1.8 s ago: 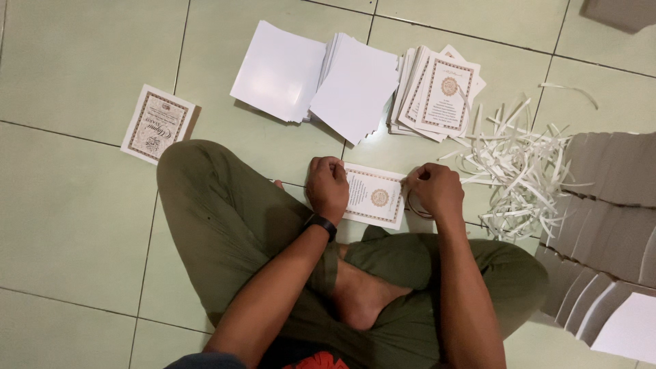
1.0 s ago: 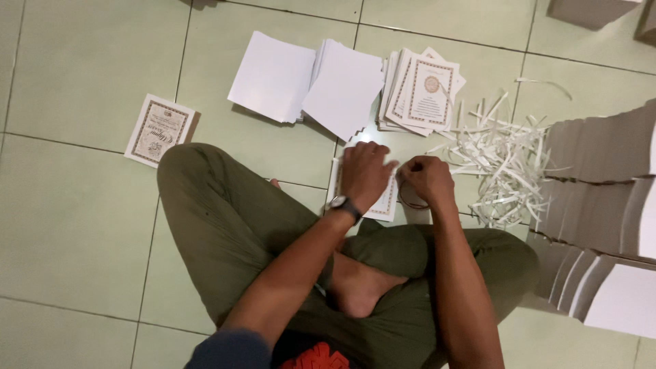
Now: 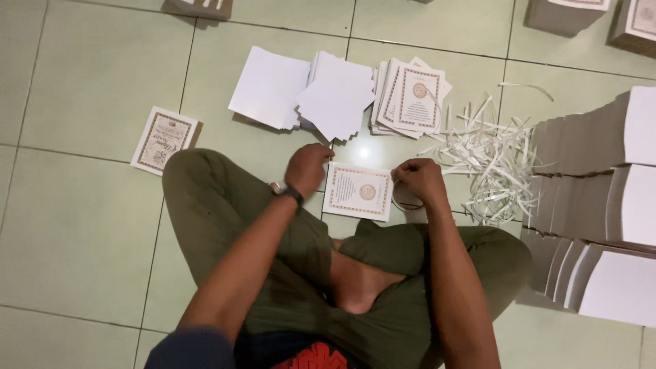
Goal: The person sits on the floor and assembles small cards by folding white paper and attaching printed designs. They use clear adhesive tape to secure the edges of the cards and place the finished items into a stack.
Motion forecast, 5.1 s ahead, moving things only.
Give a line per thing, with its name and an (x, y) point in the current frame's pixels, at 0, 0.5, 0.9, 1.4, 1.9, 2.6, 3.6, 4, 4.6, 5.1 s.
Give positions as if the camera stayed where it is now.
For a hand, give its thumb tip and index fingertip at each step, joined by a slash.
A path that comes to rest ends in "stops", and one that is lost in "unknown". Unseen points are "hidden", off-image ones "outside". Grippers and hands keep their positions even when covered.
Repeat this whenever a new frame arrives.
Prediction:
roll of tape: (409, 195) (409, 196) (407, 195) (406, 193) (406, 191) (401, 190) (436, 166) (446, 165) stops
booklet with gold medallion page: (358, 192) (361, 194) (361, 192) (359, 193) (358, 195) (348, 198) (348, 198) (344, 194) (343, 193) (338, 193)
left hand: (326, 163)/(337, 158) (391, 172)/(388, 170) (391, 172)/(391, 171) (386, 171)/(390, 173) (385, 171)/(390, 175) (416, 212)/(398, 198) (343, 162)/(333, 151) (351, 163)/(324, 158) (327, 162)/(322, 163) (330, 173)/(332, 167)
right hand: (394, 172)/(396, 173) (397, 172)/(398, 173) (398, 172)/(399, 173) (397, 175)/(397, 171) (396, 174)/(398, 169) (431, 182)/(417, 170) (445, 178)/(463, 171) (360, 165)/(394, 167) (388, 171)/(396, 172) (338, 168)/(334, 163)

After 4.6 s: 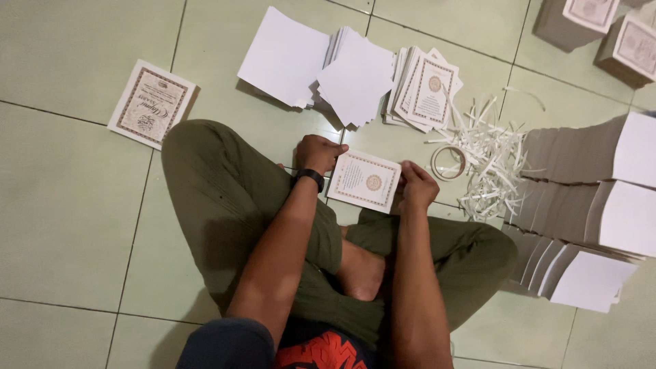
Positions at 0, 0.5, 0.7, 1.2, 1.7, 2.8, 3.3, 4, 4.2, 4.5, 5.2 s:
folded white sheet with ornate gold print inside: (355, 81) (355, 81) (355, 81) (355, 81) (355, 81) (353, 82) (362, 115) (387, 211) (386, 227) (392, 227) (340, 243)
thin white tape backing strip: hidden (342, 142) (341, 138) (342, 129) (344, 143) (512, 171) hidden hidden hidden hidden hidden
left hand: (345, 147)/(337, 148) (342, 158)/(343, 152) (339, 156)/(342, 154) (333, 153)/(339, 152) (331, 153)/(338, 153) (345, 118)/(348, 124) (358, 148)/(353, 151) (406, 262)/(381, 182) (403, 263)/(392, 197) (364, 236)/(377, 197) (312, 233)/(334, 209)
right hand: (401, 162)/(407, 163) (354, 154)/(350, 149) (349, 150)/(350, 148) (347, 144)/(350, 149) (348, 143)/(351, 140) (519, 174)/(508, 184) (467, 175)/(472, 167) (390, 218)/(394, 217) (390, 226)/(390, 225) (428, 232)/(424, 232) (366, 280)/(362, 271)

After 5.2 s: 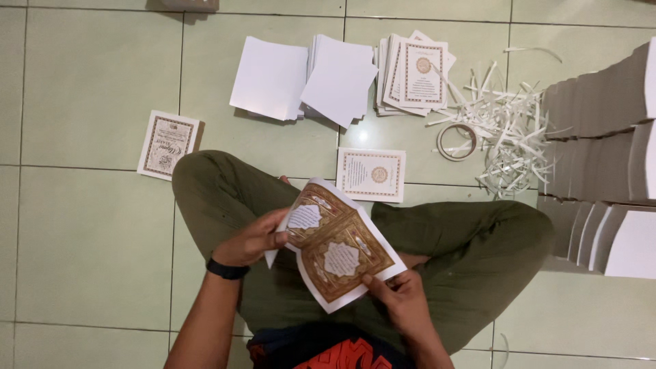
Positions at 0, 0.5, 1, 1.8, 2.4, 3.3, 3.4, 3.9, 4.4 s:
folded white sheet with ornate gold print inside: (334, 244) (335, 230) (351, 235) (380, 180) (372, 175) stops
left hand: (288, 237)/(316, 211) (279, 209)/(317, 199) (318, 225)/(335, 207) (349, 170)/(345, 165) (340, 167)/(335, 162) stops
right hand: (365, 277)/(362, 269) (365, 269)/(364, 277) (371, 254)/(368, 247) (406, 182)/(412, 172) (401, 179)/(407, 169) (401, 175)/(406, 166) stops

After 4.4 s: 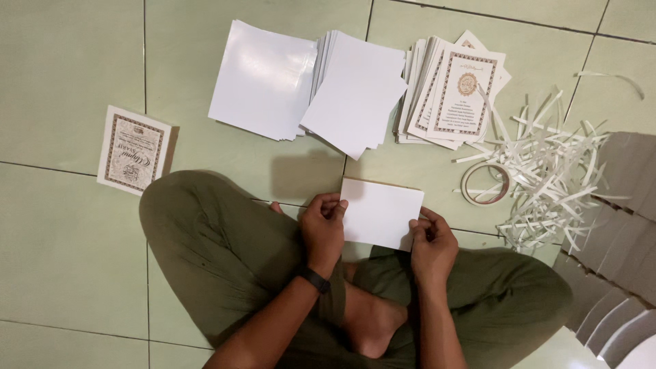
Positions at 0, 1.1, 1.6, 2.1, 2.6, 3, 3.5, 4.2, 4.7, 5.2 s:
booklet with gold medallion page: (380, 213) (380, 214) (378, 219) (372, 221) (378, 221) (397, 280) outside outside outside outside
folded white sheet with ornate gold print inside: (380, 215) (380, 217) (377, 228) (369, 236) (374, 237) (413, 311) outside outside outside outside
left hand: (344, 202)/(340, 197) (344, 201)/(339, 196) (347, 197)/(327, 184) (361, 187)/(343, 186) (346, 193)/(346, 194) (365, 247)/(360, 219) outside/(406, 348) outside (413, 327)/(412, 316) (422, 323)/(424, 314)
right hand: (415, 222)/(422, 211) (414, 221)/(421, 210) (408, 212)/(432, 205) (399, 189)/(423, 194) (417, 217)/(419, 214) (417, 264)/(440, 253) outside/(519, 347) outside outside outside

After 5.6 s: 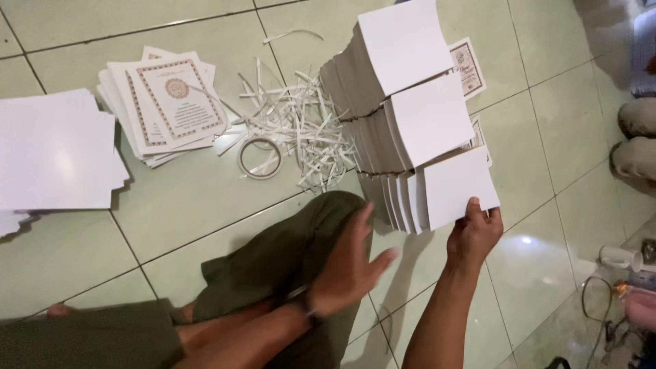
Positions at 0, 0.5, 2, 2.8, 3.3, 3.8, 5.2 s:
booklet with gold medallion page: (459, 188) (446, 191) hidden (447, 203) stops
folded white sheet with ornate gold print inside: (459, 188) (448, 193) hidden (447, 203) stops
booklet with ornate title page and Arabic text: outside outside outside outside outside outside (151, 245)
left hand: (392, 251)/(370, 208) (434, 215)/(389, 182) (143, 266)/(145, 264) outside unknown
right hand: (473, 201)/(484, 217) (480, 200)/(479, 207) (4, 276)/outside (97, 302)/(80, 283) (94, 303)/(84, 283) (119, 334)/(103, 276) (421, 268)/(426, 262)

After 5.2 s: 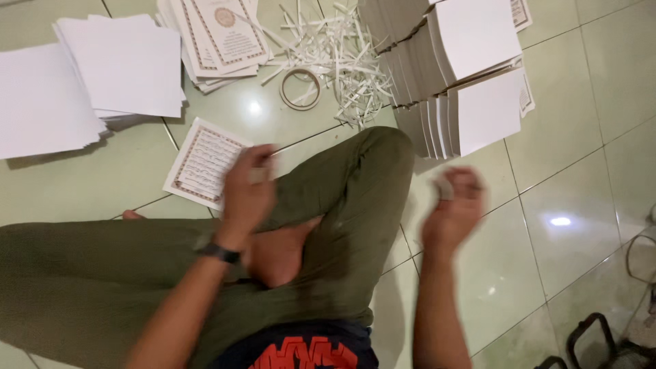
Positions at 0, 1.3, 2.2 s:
booklet with gold medallion page: (489, 112) (501, 107) (477, 242)
folded white sheet with ornate gold print inside: (489, 112) (506, 106) (477, 242)
stack of white-covered booklets: (475, 116) (481, 112) (467, 240)
left hand: (278, 163)/(277, 146) (493, 147)/(437, 114) (474, 215)/(462, 191)
right hand: (459, 174)/(464, 170) (513, 118)/(506, 131) (499, 264)/(494, 237)

